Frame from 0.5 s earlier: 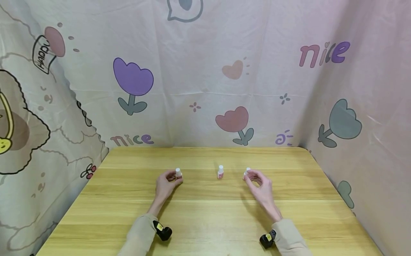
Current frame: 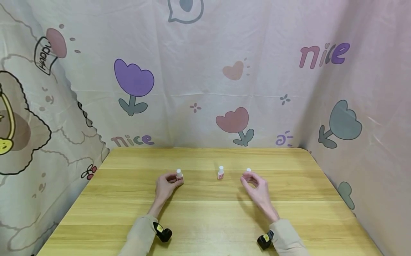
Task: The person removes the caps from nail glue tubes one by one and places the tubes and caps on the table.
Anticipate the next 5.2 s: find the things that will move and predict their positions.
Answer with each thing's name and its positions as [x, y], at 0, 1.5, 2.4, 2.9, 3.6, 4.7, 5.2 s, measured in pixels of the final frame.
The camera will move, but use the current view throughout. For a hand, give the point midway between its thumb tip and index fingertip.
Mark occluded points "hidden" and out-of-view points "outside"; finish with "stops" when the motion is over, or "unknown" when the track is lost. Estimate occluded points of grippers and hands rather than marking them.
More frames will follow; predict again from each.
small nail glue bottle with pink label: [180, 177] [199, 188] [207, 192] [211, 194] stops
white nail glue cap with brush: [179, 172] [199, 183] [207, 186] [212, 189] stops
left hand: [176, 180] [196, 193] [205, 197] [209, 198] stops
right hand: [238, 179] [226, 185] [215, 190] [209, 192] stops

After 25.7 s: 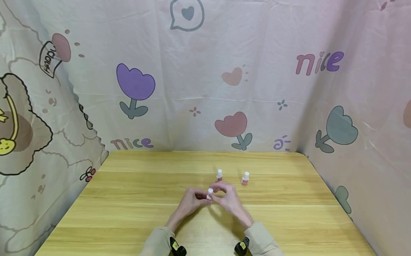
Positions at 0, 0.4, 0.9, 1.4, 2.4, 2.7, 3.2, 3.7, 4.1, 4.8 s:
small nail glue bottle with pink label: [209, 198] [209, 198] [210, 198] [210, 198] [210, 198] [210, 198] [209, 198] [208, 198] [205, 197] [198, 194]
white nail glue cap with brush: [211, 191] [211, 190] [211, 189] [213, 188] [220, 184] [223, 183] [221, 184] [219, 185] [217, 185] [213, 187]
left hand: [209, 202] [209, 202] [208, 202] [208, 202] [208, 203] [208, 202] [207, 202] [206, 202] [204, 201] [197, 197]
right hand: [205, 194] [206, 193] [206, 192] [208, 190] [217, 184] [219, 183] [218, 186] [215, 186] [212, 188] [207, 190]

